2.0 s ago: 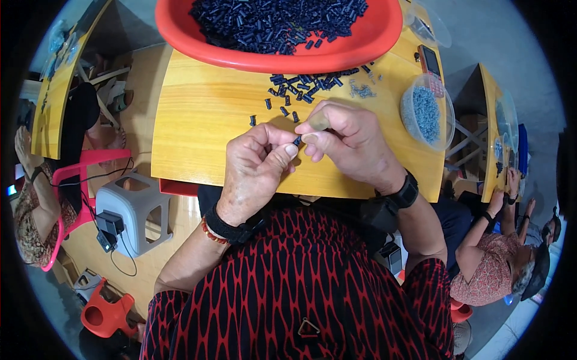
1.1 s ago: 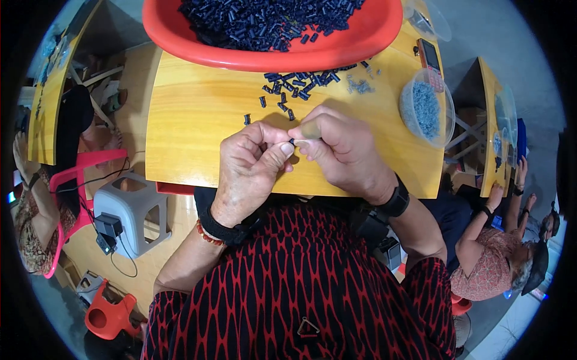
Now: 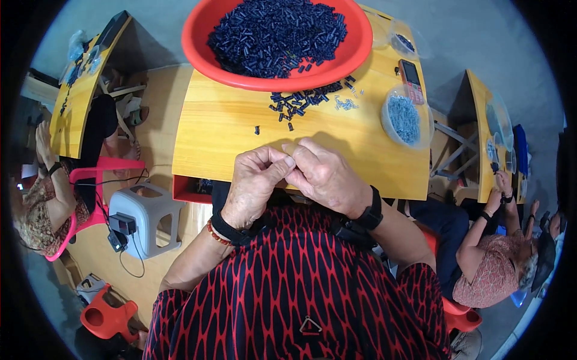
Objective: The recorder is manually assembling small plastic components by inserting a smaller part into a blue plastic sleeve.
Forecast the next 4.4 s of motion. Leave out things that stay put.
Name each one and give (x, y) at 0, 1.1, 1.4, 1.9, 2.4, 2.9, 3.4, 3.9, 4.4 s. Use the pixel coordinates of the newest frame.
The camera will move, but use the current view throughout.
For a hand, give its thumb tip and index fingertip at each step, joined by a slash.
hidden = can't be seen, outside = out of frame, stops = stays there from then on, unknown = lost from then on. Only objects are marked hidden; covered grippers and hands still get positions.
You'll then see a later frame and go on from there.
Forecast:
dark blue plastic sleeve: hidden hidden hidden hidden hidden (295, 137) (292, 136) (279, 141) (266, 136)
left hand: (290, 161)/(291, 166) (154, 161)/(156, 163) (180, 168)/(183, 170) (152, 164)/(148, 161) (230, 139)/(227, 128) (258, 134)/(259, 117) (273, 141)/(270, 130) (278, 144)/(277, 140) (268, 141)/(263, 137)
right hand: (290, 174)/(295, 162) (294, 110)/(287, 98) (293, 117)/(288, 109) (293, 112)/(293, 110) (289, 114)/(290, 110) (302, 142)/(305, 139) (299, 141)/(300, 139) (309, 144)/(309, 137) (342, 125)/(339, 116)

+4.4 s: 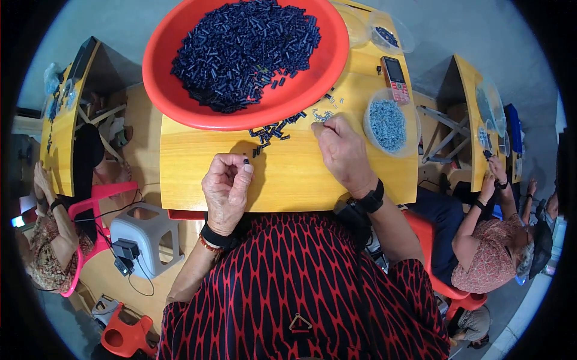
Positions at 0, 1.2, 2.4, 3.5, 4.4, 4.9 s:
dark blue plastic sleeve: (246, 161) (242, 162) (266, 172) (264, 173) (253, 166) (261, 169)
small dark plastic insert: hidden hidden hidden hidden (286, 140) (266, 165)
left hand: (248, 166)/(243, 163) (245, 166)/(239, 158) (264, 176)/(262, 170) (262, 175)/(262, 174) (252, 170)/(252, 165) (258, 173)/(258, 168)
right hand: (322, 138)/(318, 129) (306, 156)/(304, 148) (277, 168)/(274, 161) (278, 179)/(277, 176) (295, 144)/(296, 139) (273, 164)/(270, 161)

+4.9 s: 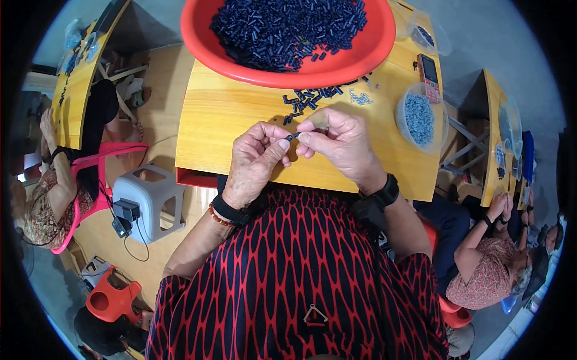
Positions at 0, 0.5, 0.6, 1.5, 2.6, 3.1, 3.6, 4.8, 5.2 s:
dark blue plastic sleeve: (289, 138) (289, 137) (289, 137) (286, 135) (293, 142) (214, 107) (166, 135) hidden hidden
dark blue plastic sleeve: hidden hidden hidden hidden hidden hidden hidden (310, 113) (305, 126)
left hand: (286, 141)/(286, 136) (287, 141)/(287, 136) (287, 141)/(287, 136) (284, 140)/(284, 138) (293, 146)/(295, 149) (214, 116)/(216, 117) (164, 138)/(165, 137) (268, 125)/(267, 108) (304, 134)/(301, 120)
right hand: (304, 134)/(301, 130) (300, 133)/(296, 128) (299, 133)/(296, 129) (297, 138)/(294, 132) (295, 161)/(303, 149) (310, 129)/(311, 119) (320, 108)/(318, 107) (319, 119)/(320, 115) (315, 131)/(318, 126)

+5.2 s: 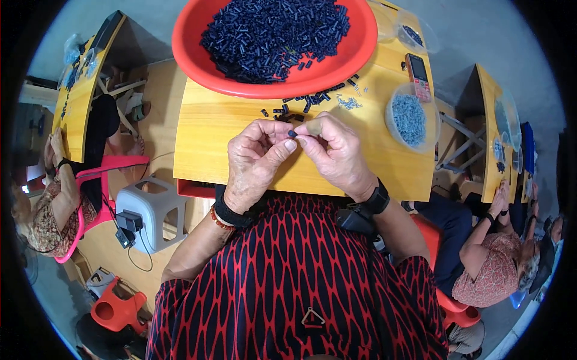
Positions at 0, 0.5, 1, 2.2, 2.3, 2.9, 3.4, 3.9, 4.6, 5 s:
dark blue plastic sleeve: (292, 134) (278, 152) (277, 151) (274, 144) (274, 144) (282, 146) (279, 146) (277, 149) (274, 154) (242, 138)
left hand: (291, 142)/(288, 129) (273, 152)/(273, 148) (273, 152)/(275, 147) (271, 145)/(272, 141) (272, 146)/(272, 142) (280, 149)/(279, 145) (275, 148)/(275, 146) (273, 153)/(272, 151) (273, 155)/(271, 152) (241, 140)/(242, 133)
right hand: (302, 138)/(305, 133) (341, 131)/(342, 125) (342, 125)/(342, 121) (295, 144)/(289, 136) (294, 142)/(288, 135) (292, 142)/(290, 140) (293, 146)/(287, 143) (287, 150)/(283, 150) (284, 156)/(281, 156) (283, 132)/(277, 128)

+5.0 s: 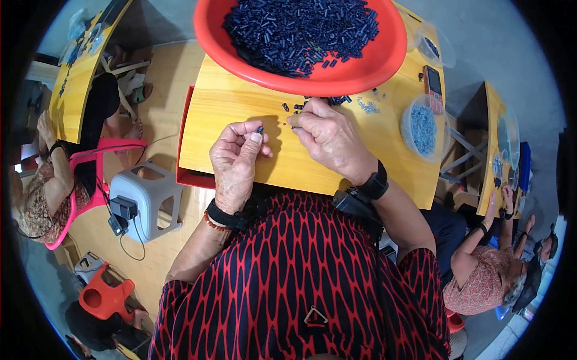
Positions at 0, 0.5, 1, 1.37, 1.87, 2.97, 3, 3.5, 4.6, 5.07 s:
dark blue plastic sleeve: (260, 130) (269, 133) (305, 141) (308, 144) (309, 144) (302, 139) (301, 139) (309, 143) (316, 145) (313, 153)
small dark plastic insert: (296, 128) (297, 133) (321, 136) (316, 138) (314, 140) hidden hidden hidden hidden hidden
left hand: (259, 132)/(260, 125) (268, 135)/(268, 130) (303, 145)/(303, 138) (307, 148)/(307, 141) (306, 149)/(305, 143) (297, 142)/(300, 141) (296, 141)/(299, 140) (300, 145)/(305, 144) (311, 146)/(313, 148) (308, 156)/(310, 161)
right hand: (303, 128)/(297, 123) (304, 131)/(302, 129) (325, 138)/(320, 129) (322, 143)/(318, 132) (321, 145)/(320, 137) (316, 149)/(312, 132) (315, 151)/(312, 132) (310, 157)/(312, 140) (314, 160)/(315, 139) (312, 167)/(313, 148)

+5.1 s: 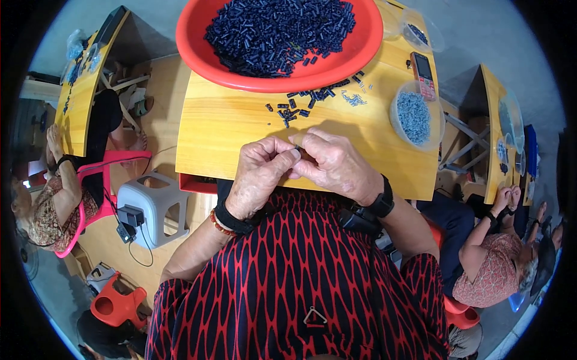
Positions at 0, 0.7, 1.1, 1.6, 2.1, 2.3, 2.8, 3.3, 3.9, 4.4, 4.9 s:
dark blue plastic sleeve: hidden hidden hidden hidden (286, 113) (303, 131) (328, 142) (299, 139) (284, 140) stops
dark blue plastic sleeve: (269, 107) (269, 107) (269, 107) (269, 107) (269, 107) (242, 135) hidden hidden (297, 158) stops
left hand: (293, 153)/(296, 158) (281, 155)/(283, 158) (150, 146)/(152, 149) (170, 157)/(172, 157) (177, 140)/(168, 128) (258, 145)/(230, 111) (302, 134)/(282, 93) (304, 145)/(298, 135) (283, 144)/(279, 137) stops
right hand: (298, 164)/(298, 145) (282, 168)/(286, 153) (353, 116)/(355, 110) (295, 109)/(299, 108) (295, 118)/(299, 114) (310, 135)/(313, 130) (330, 147)/(331, 138) (306, 141)/(306, 127) (365, 112)/(367, 107) (369, 126)/(374, 118) (371, 133)/(374, 119)

